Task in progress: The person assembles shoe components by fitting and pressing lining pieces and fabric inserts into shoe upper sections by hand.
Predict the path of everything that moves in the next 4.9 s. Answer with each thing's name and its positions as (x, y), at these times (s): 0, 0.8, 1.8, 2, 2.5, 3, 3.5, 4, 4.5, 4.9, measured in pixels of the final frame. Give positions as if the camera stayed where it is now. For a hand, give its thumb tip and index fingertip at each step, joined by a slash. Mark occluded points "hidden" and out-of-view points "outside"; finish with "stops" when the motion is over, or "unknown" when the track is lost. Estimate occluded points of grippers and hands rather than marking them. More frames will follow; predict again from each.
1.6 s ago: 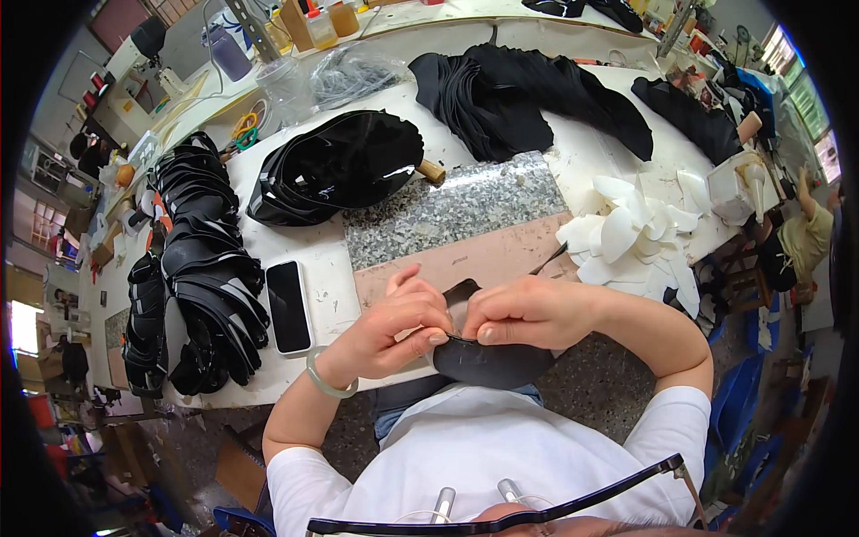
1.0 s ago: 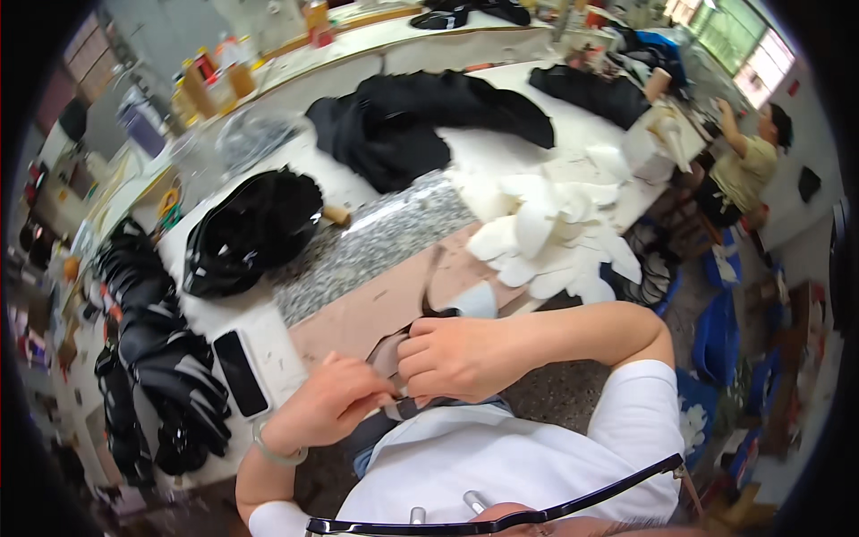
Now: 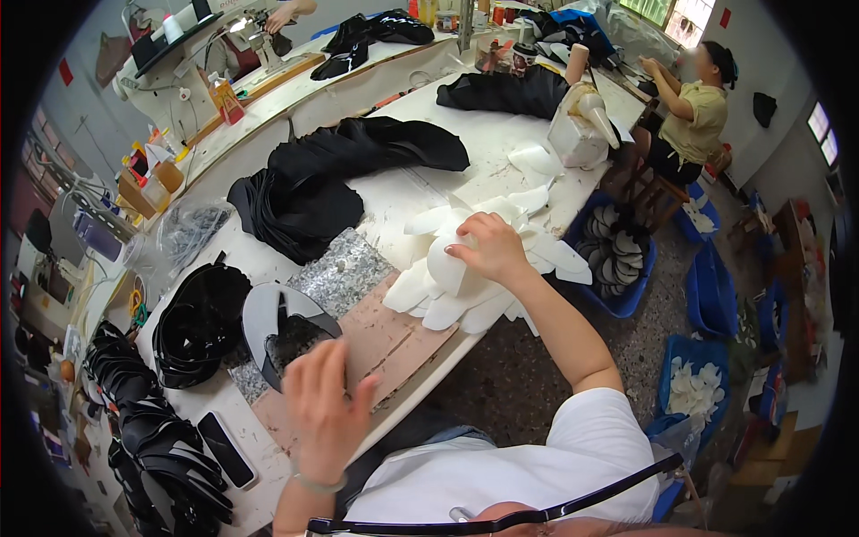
black shoe upper with grey inside: (289, 333) (289, 333) (303, 353) (332, 405) (333, 417) (333, 417) (333, 415) (337, 417) (341, 418) (331, 433)
white rounded toe insert: hidden (514, 175) (321, 247) (313, 287) (286, 349) (302, 340) (330, 374) (329, 377) (331, 375) (326, 395)
bunch of curled white inserts: (459, 239) (472, 219) stops
left hand: (377, 374)/(343, 340) (434, 271)/(422, 256) (295, 384)/(290, 349) (319, 417)/(321, 389) (276, 354)/(281, 336) (276, 352)/(262, 329) (305, 383)/(297, 374) (307, 388)/(306, 382) (310, 384)/(297, 360) (298, 388)/(298, 367)
right hand: (452, 252)/(464, 238) (531, 174)/(528, 179) (334, 257)/(331, 243) (325, 270)/(316, 257) (300, 358)/(294, 331) (306, 340)/(305, 335) (341, 366)/(345, 357) (347, 369)/(345, 359) (371, 373)/(352, 361) (345, 385)/(335, 375)

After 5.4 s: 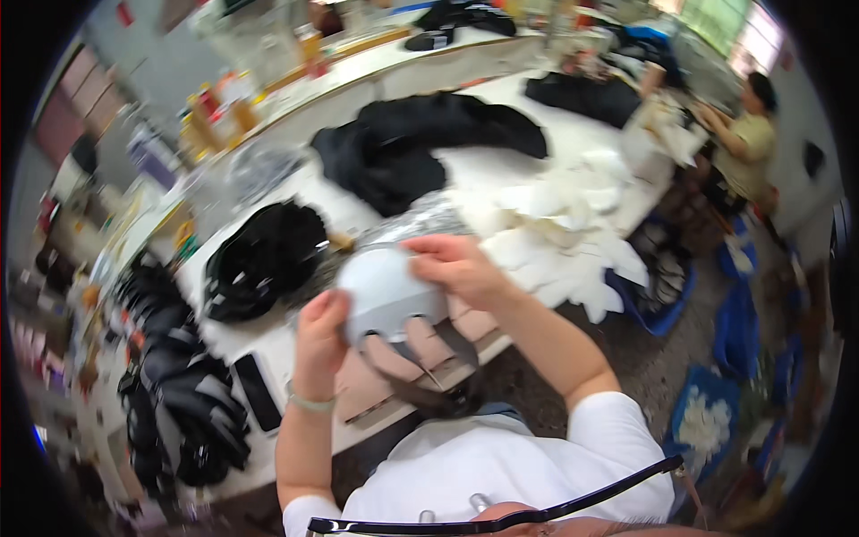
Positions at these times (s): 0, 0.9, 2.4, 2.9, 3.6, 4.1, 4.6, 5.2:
black shoe upper with grey inside: (403, 322) (402, 302) (402, 302) (402, 302) (402, 302) (400, 288) stops
white rounded toe insert: (383, 278) (367, 286) (367, 286) (367, 286) (367, 286) (364, 289) (382, 276) (378, 271)
long white heel insert: hidden hidden hidden (568, 238) (596, 267) (504, 309) (474, 308) (465, 317)
bunch of curled white inserts: (550, 208) (550, 208) (609, 149) (603, 159) stops
left hand: (342, 296)/(354, 290) (562, 297)/(566, 274) (539, 299)/(539, 269) (534, 261)/(535, 243) (572, 296)/(577, 283) (445, 315)/(441, 308) (438, 312)/(450, 307) (441, 330)/(445, 327)
right hand: (412, 263)/(402, 249) (592, 267)/(604, 248) (609, 169)/(619, 169) (565, 247)/(565, 244) (650, 248)/(615, 226) (506, 303)/(502, 285) (472, 307)/(466, 292) (460, 324)/(458, 309)

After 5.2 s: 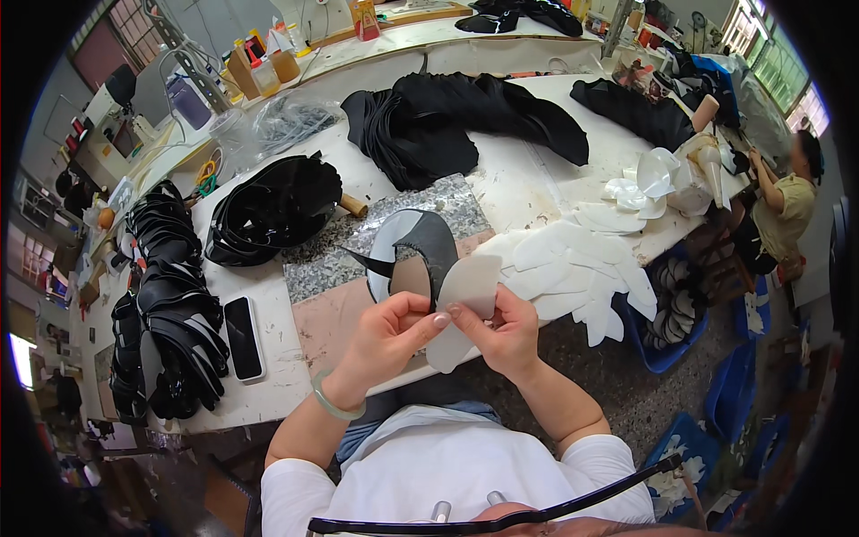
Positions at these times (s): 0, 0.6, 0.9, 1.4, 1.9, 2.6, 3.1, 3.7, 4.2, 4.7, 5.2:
black shoe upper with grey inside: (409, 262) (384, 288) (388, 290) (355, 276) (345, 282) (371, 231) (351, 242) (345, 259) (361, 309) (362, 304) (360, 314)
white rounded toe insert: (385, 242) hidden hidden hidden hidden hidden hidden hidden (382, 352) (357, 350) (393, 343)
long white heel insert: (463, 309) (410, 351) (413, 353) (376, 317) (371, 320) hidden hidden hidden (341, 272) (349, 260) hidden
left hand: (435, 316)/(441, 314) (394, 363)/(396, 344) (397, 358)/(400, 338) (369, 327)/(367, 309) (371, 325)/(365, 304) (337, 343)/(329, 311) (325, 302)/(321, 258) (328, 302)/(330, 286) (340, 313)/(313, 286) (334, 260)/(339, 240) (311, 280)/(313, 251)
right hand: (455, 314)/(458, 298) (413, 333)/(412, 316) (407, 323)/(417, 273) (404, 345)/(418, 344) (393, 332)/(411, 332) (385, 295)/(371, 274) (384, 292)/(363, 264) (402, 233)/(369, 197) (394, 299)/(391, 284) (375, 362)/(370, 330) (422, 270)/(420, 265)

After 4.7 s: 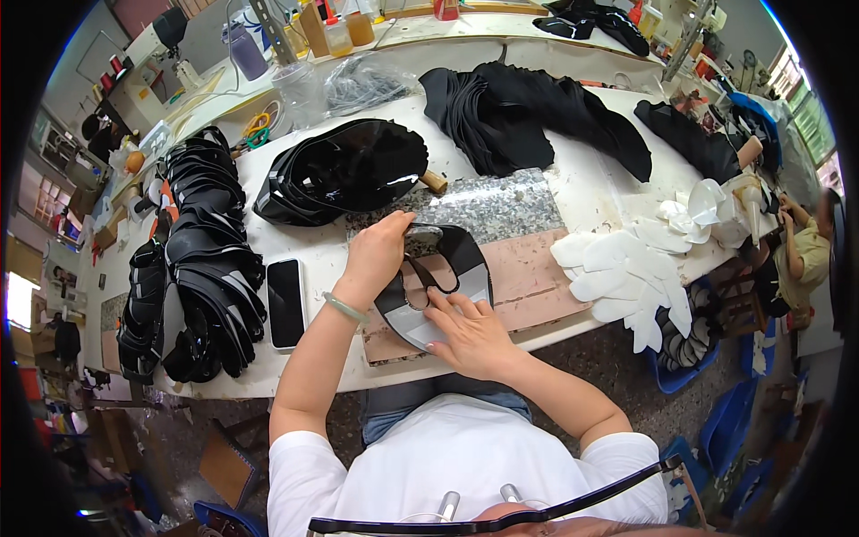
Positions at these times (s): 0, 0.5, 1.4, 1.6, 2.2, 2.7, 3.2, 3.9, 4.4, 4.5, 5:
black shoe upper with grey inside: (434, 285) (425, 295) (431, 326) (424, 324) (391, 283) (388, 280) (386, 288) (404, 280) (507, 249) (515, 248) (511, 240)
white rounded toe insert: (419, 332) (453, 329) (480, 339) (475, 334) (428, 260) (430, 265) (423, 269) (436, 268) hidden hidden hidden
black fabric lining piece: hidden hidden (563, 124) (544, 134) (527, 135) (515, 123) (478, 195) (449, 202) (511, 265) (518, 266) (514, 256)
left hand: (405, 235)/(413, 215) (376, 252)/(382, 222) (347, 318)/(366, 309) (339, 320)/(359, 312) (323, 319)/(341, 295) (323, 311)/(347, 285) (328, 317)/(345, 293) (372, 293)/(384, 267) (471, 260)/(477, 251) (483, 263)/(489, 257) (486, 261)/(502, 256)
right hand: (435, 346)/(434, 312) (500, 258)/(495, 253) (594, 143)/(595, 137) (577, 140)/(588, 138) (539, 103)/(549, 113) (510, 103)/(510, 88) (411, 269)/(423, 249) (438, 241)/(436, 229) (508, 299)/(514, 267) (520, 302)/(525, 267) (522, 287)/(521, 257)

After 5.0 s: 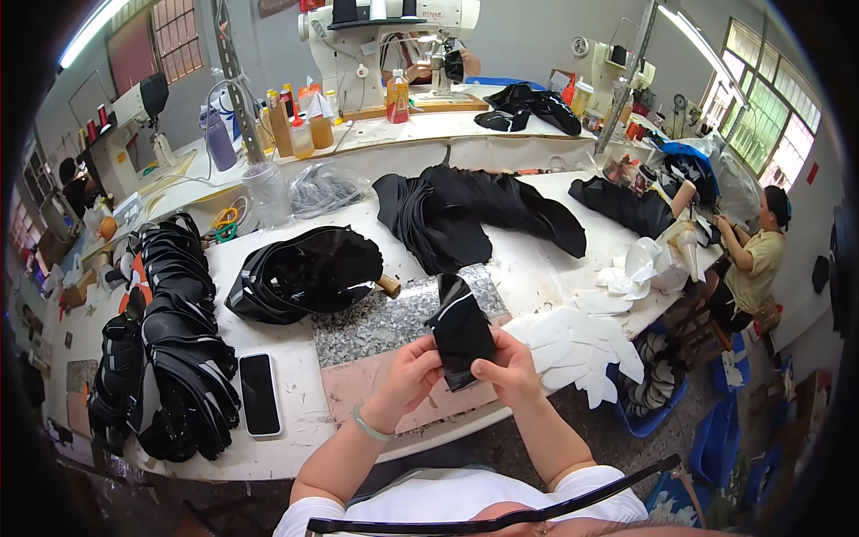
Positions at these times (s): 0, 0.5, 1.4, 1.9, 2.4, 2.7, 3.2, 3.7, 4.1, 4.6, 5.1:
black shoe upper with grey inside: (460, 329) (449, 316) (445, 322) (441, 329) (433, 340) (432, 345) (432, 360) (458, 365) (472, 357) (452, 348) (426, 346)
black fabric lining piece: (464, 342) (454, 334) (459, 336) (451, 353) (442, 361) (441, 363) (437, 397) (451, 419) (463, 385) (448, 374) (423, 368)
left hand: (441, 348)/(454, 343) (419, 335)/(435, 341) (439, 346)/(456, 354) (448, 386)/(452, 374) (433, 393)/(440, 377) (432, 396)/(438, 375) (425, 420)/(432, 413) (445, 447)/(446, 441) (447, 420)/(448, 400) (432, 399)/(434, 396) (408, 394)/(413, 389)
right hand: (473, 367)/(471, 342) (473, 360)/(472, 334) (469, 359)/(468, 333) (466, 385)/(462, 358) (452, 391)/(453, 346) (450, 392)/(451, 350) (446, 429)/(445, 385) (471, 414)/(466, 402) (479, 383)/(484, 349) (470, 370)/(461, 353) (446, 376)/(443, 342)

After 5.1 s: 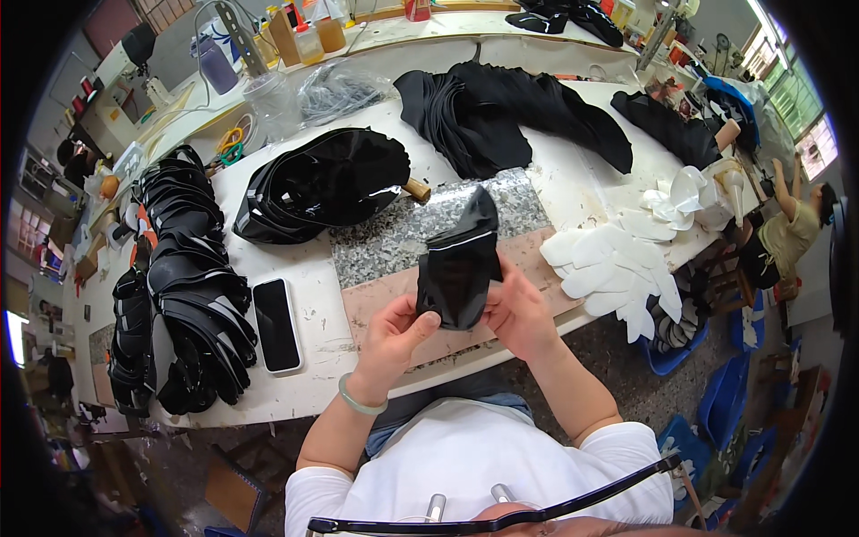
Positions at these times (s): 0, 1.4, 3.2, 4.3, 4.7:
black shoe upper with grey inside: (460, 262) (452, 201) (401, 297) (411, 303) (419, 302)
black fabric lining piece: (456, 289) (456, 225) (381, 277) (369, 281) (367, 278)
left hand: (439, 320)/(445, 314) (451, 209)/(446, 221) (337, 305)/(318, 281) (345, 300)/(349, 269) (354, 300)/(342, 285)
right hand: (483, 299)/(478, 257) (469, 195)/(493, 139) (401, 284)/(406, 259) (390, 326)/(391, 313) (368, 302)/(377, 272)

